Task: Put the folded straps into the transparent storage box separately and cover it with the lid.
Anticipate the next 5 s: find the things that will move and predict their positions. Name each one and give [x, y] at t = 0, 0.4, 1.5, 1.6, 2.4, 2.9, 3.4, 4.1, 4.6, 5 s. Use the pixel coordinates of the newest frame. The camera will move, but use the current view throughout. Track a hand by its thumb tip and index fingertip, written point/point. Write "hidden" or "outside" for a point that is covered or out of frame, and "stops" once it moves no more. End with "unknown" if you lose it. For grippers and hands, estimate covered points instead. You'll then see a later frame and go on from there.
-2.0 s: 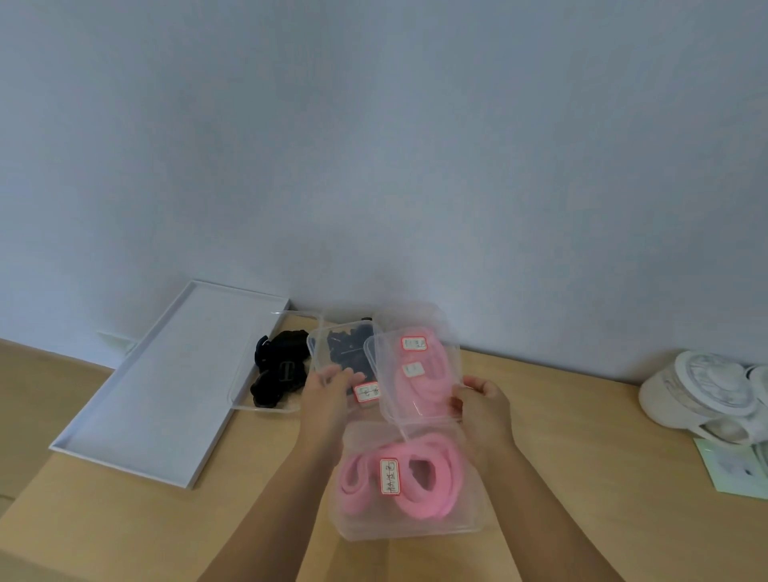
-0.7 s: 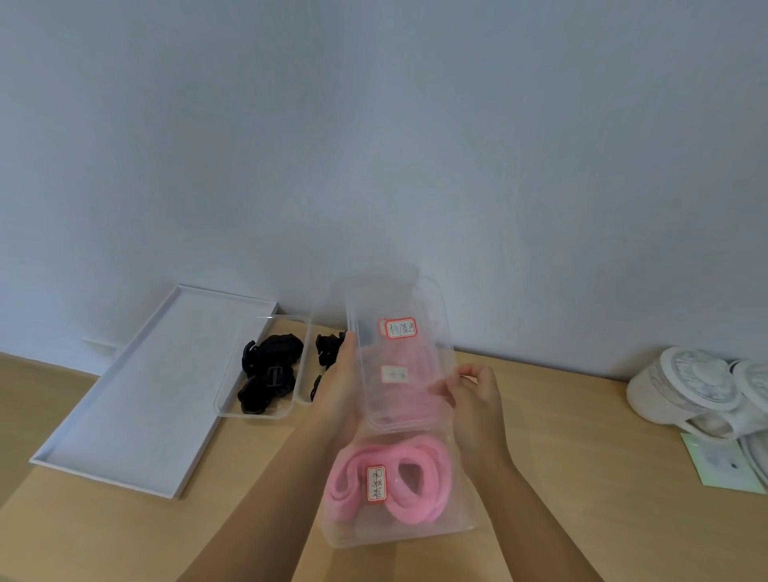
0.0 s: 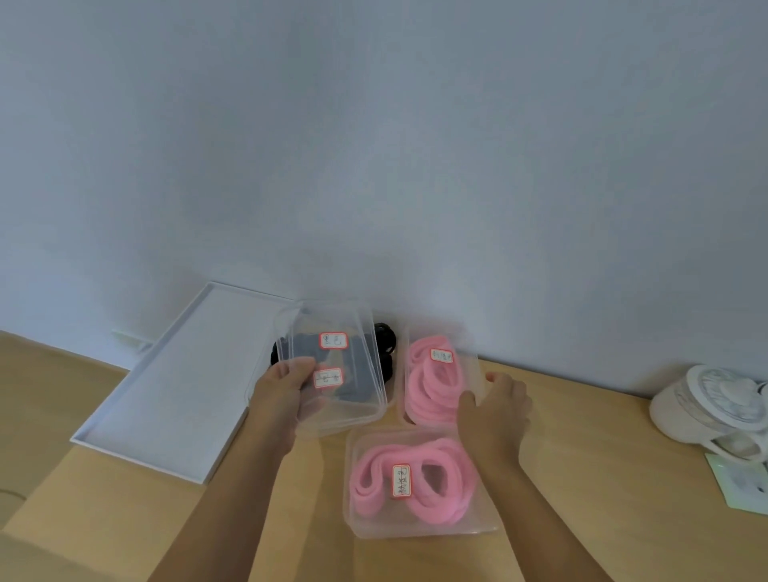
clear box of looped pink straps: [418, 486] [418, 486] [415, 483] [423, 487] [449, 523] [446, 521] [446, 525] [447, 527] [440, 527] [440, 525]
clear lid with red-bordered label: [337, 361] [332, 358] [360, 355] stops
clear lid with red-bordered label: [326, 370] [310, 369] [284, 361] stops
left hand: [314, 360]/[316, 366] [290, 343]/[301, 356] [366, 426]/[370, 402] [405, 469]/[399, 435] [442, 521]/[402, 458] [428, 508]/[397, 455] [434, 527]/[389, 502] [444, 541]/[383, 473] [461, 562]/[390, 457] [456, 579]/[415, 475]
right hand: [472, 391]/[485, 375] [371, 376]/[373, 371] [452, 443]/[454, 447] [451, 463]/[456, 466] [480, 512]/[509, 482] [471, 511]/[506, 476] [479, 531]/[502, 469] [474, 530]/[505, 472] [458, 512]/[487, 481] [443, 519]/[472, 485]

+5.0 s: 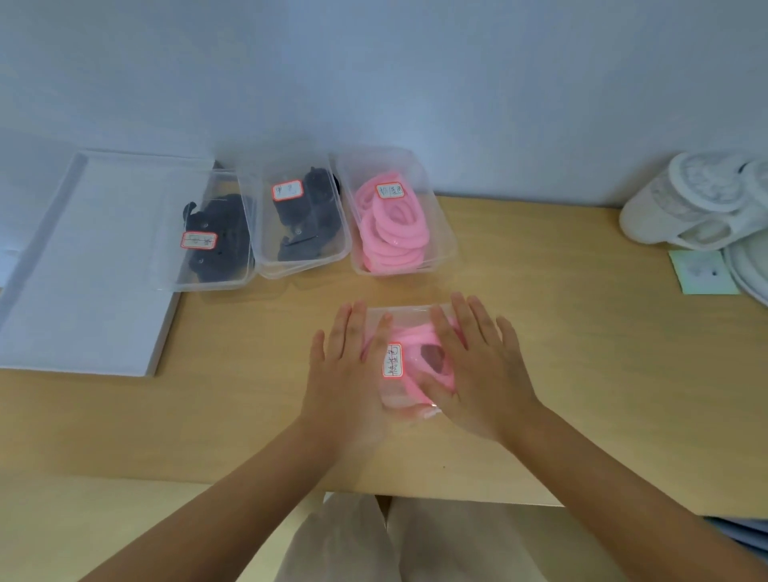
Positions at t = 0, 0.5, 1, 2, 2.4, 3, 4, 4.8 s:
clear box of looped pink straps: [414, 362] [410, 365] [442, 357] [547, 287] [578, 297] stops
clear box of coiled pink straps: [394, 218] [394, 218] [394, 218] [414, 225] [413, 221] [399, 314] [394, 305] [391, 308]
left hand: [434, 403]/[383, 322] [430, 408]/[393, 316] [459, 396]/[418, 323] [412, 280]/[397, 270] [415, 270]/[401, 268] [349, 356]/[345, 348] [342, 320]/[308, 287] [412, 358]/[333, 273]
right hand: [416, 356]/[443, 322] [409, 351]/[446, 314] [436, 367]/[457, 322] [552, 293]/[580, 264] [508, 304]/[502, 288] [445, 303]/[444, 260] [454, 255]/[443, 262] [388, 262]/[390, 228]

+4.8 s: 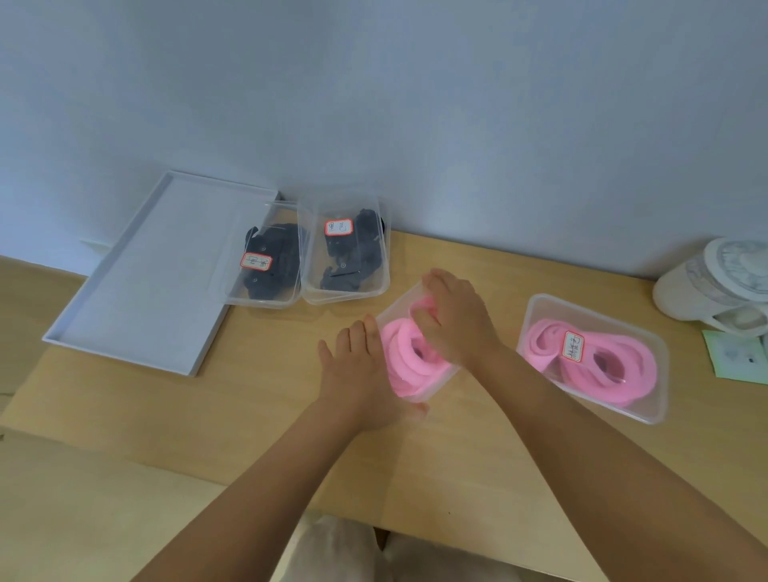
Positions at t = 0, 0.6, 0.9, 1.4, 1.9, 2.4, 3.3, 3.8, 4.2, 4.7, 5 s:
clear box of coiled pink straps: [415, 348] [425, 357] [428, 358] [417, 350] [458, 300] [491, 291] stops
clear box of black buckled straps: [348, 254] [348, 254] [348, 254] [348, 254] [348, 254] [348, 254] [369, 293] [367, 286] stops
clear lid with red-bordered label: [344, 244] [344, 244] [344, 244] [344, 244] [344, 244] [344, 244] [371, 285] [367, 273] [371, 275] [381, 272] [426, 281]
black buckled straps: [353, 251] [353, 251] [353, 251] [353, 251] [353, 251] [353, 251] [369, 290] stops
left hand: [429, 399]/[366, 308] [444, 397]/[393, 309] [444, 396]/[394, 307] [429, 409]/[371, 309] [452, 364]/[406, 306] [344, 292]/[347, 297] [343, 326]/[326, 323] [333, 300]/[329, 284] [346, 303]/[331, 260] [342, 286]/[346, 257] [347, 264]/[354, 242]
right hand: [418, 304]/[424, 273] [408, 323]/[405, 291] [406, 350]/[403, 308] [424, 340]/[442, 304] [434, 329]/[436, 314] [443, 308]/[451, 290] [404, 319]/[410, 309] [397, 295]/[408, 250] [362, 294]/[390, 245] [399, 268]/[410, 242] [467, 263]/[472, 241]

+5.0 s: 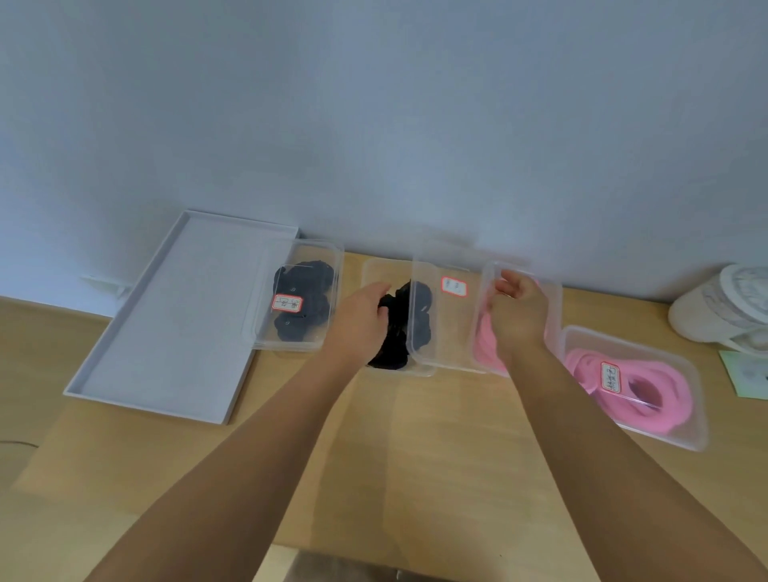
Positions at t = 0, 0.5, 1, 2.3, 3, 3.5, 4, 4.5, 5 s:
clear box of black buckled straps: [397, 322] [394, 317] [401, 326] [391, 330] [396, 334] [405, 345] [408, 346] stops
clear lid with red-bordered label: [454, 312] [459, 314] [460, 319] [455, 323] [404, 329] [406, 338] [408, 340] stops
black buckled straps: [397, 324] [400, 319] [401, 322] [395, 327] [396, 334] [404, 347] [408, 347] [410, 354] [411, 354]
left hand: [380, 301]/[385, 278] [401, 274]/[393, 283] [382, 265]/[379, 273] [417, 334]/[411, 328] [372, 340]/[368, 302] [377, 333]/[367, 287] [396, 333]/[372, 299] [436, 383]/[380, 298] [460, 389]/[380, 305]
right hand: [497, 295]/[499, 273] [507, 306]/[502, 281] [508, 309]/[503, 281] [504, 311]/[497, 286] [443, 299]/[438, 279] [443, 328]/[441, 315] [413, 309]/[428, 287] [389, 305]/[388, 285] [390, 308]/[382, 282]

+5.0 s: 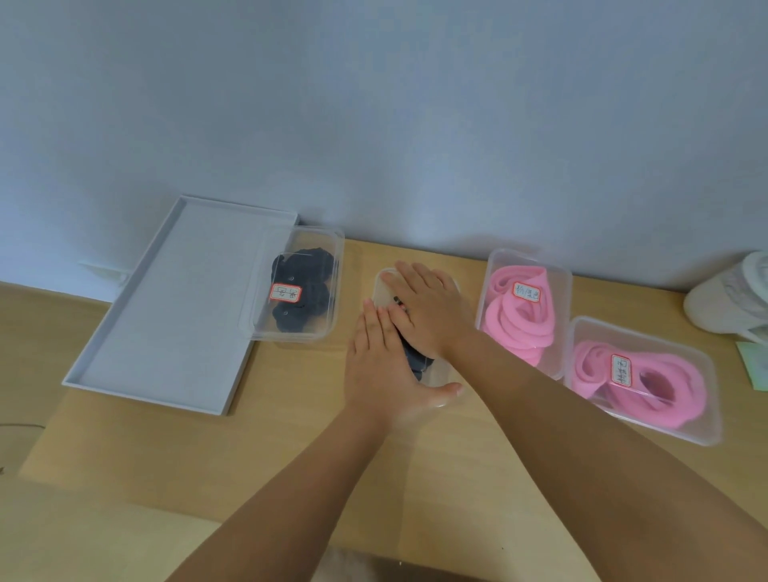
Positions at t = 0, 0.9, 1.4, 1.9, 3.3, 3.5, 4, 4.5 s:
clear box of black buckled straps: [415, 336] [430, 333] [437, 321] [437, 321] [437, 321] [437, 321] [437, 321] [427, 334]
clear box of black folded straps: [300, 287] [300, 287] [303, 289] [299, 286] [285, 280] [284, 278] [287, 286] [276, 314]
clear lid with red-bordered label: [415, 332] [430, 329] [436, 318] [436, 318] [436, 318] [436, 318] [436, 318] [427, 331]
clear lid with red-bordered label: [290, 283] [290, 283] [296, 286] [300, 283] [300, 283] [300, 283] [308, 289] [301, 294]
black buckled straps: [414, 347] [417, 341] [438, 318] [438, 318] [438, 318] [438, 318] [438, 318] [425, 338]
left hand: [463, 385]/[381, 297] [404, 355]/[378, 307] [272, 302]/[266, 265] [263, 293]/[257, 275] [335, 328]/[275, 253] [339, 327]/[271, 248] [344, 338]/[280, 259] [374, 360]/[363, 350]
right hand: [391, 301]/[383, 273] [408, 303]/[413, 272] [334, 287]/[337, 282] [343, 288]/[345, 283] [267, 254]/[277, 221] [268, 248]/[277, 222] [295, 269]/[312, 228] [411, 273]/[418, 256]

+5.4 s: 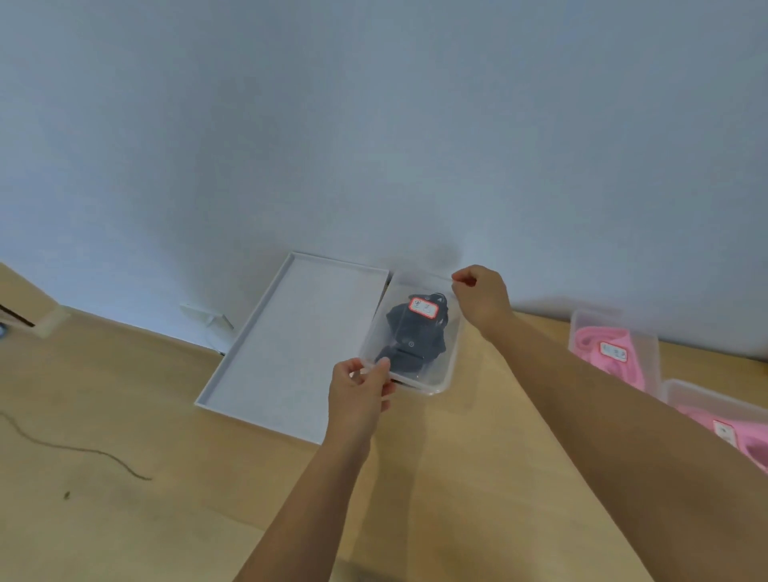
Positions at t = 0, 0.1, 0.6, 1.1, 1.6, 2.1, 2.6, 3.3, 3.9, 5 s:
clear box of looped pink straps: [726, 428] [726, 428] [726, 428] [726, 428] [726, 428] [726, 428] [726, 428] [730, 447] [750, 443] [602, 363]
clear box of coiled pink straps: [613, 355] [613, 355] [613, 355] [613, 355] [613, 355] [613, 355] [613, 355] [613, 355] [613, 355] [608, 400]
clear box of black buckled straps: [414, 335] [414, 335] [409, 327] [375, 275] [325, 262] [328, 258] [319, 254] stops
clear box of black folded straps: [408, 358] [408, 358] [406, 345] [376, 305] [327, 290] [333, 286] [327, 281] stops
clear lid with red-bordered label: [415, 328] [415, 327] [410, 320] [376, 267] [324, 256] [326, 251] [316, 245] stops
black buckled straps: [414, 334] [414, 333] [407, 329] [375, 278] [325, 265] [328, 260] [315, 254] stops
left hand: [382, 357]/[372, 359] [387, 359]/[370, 373] [376, 343]/[382, 354] [321, 260]/[321, 277] [285, 245]/[287, 256] [282, 233]/[265, 229] [461, 283]/[459, 268] [699, 421]/[688, 380] [733, 439]/[680, 401] [585, 376]/[545, 371]
right hand: [460, 281]/[452, 277] [456, 282]/[450, 281] [459, 303]/[457, 310] [424, 288]/[428, 300] [349, 278]/[355, 290] [349, 267]/[355, 278] [499, 288]/[500, 283] outside outside [662, 351]/[658, 355]

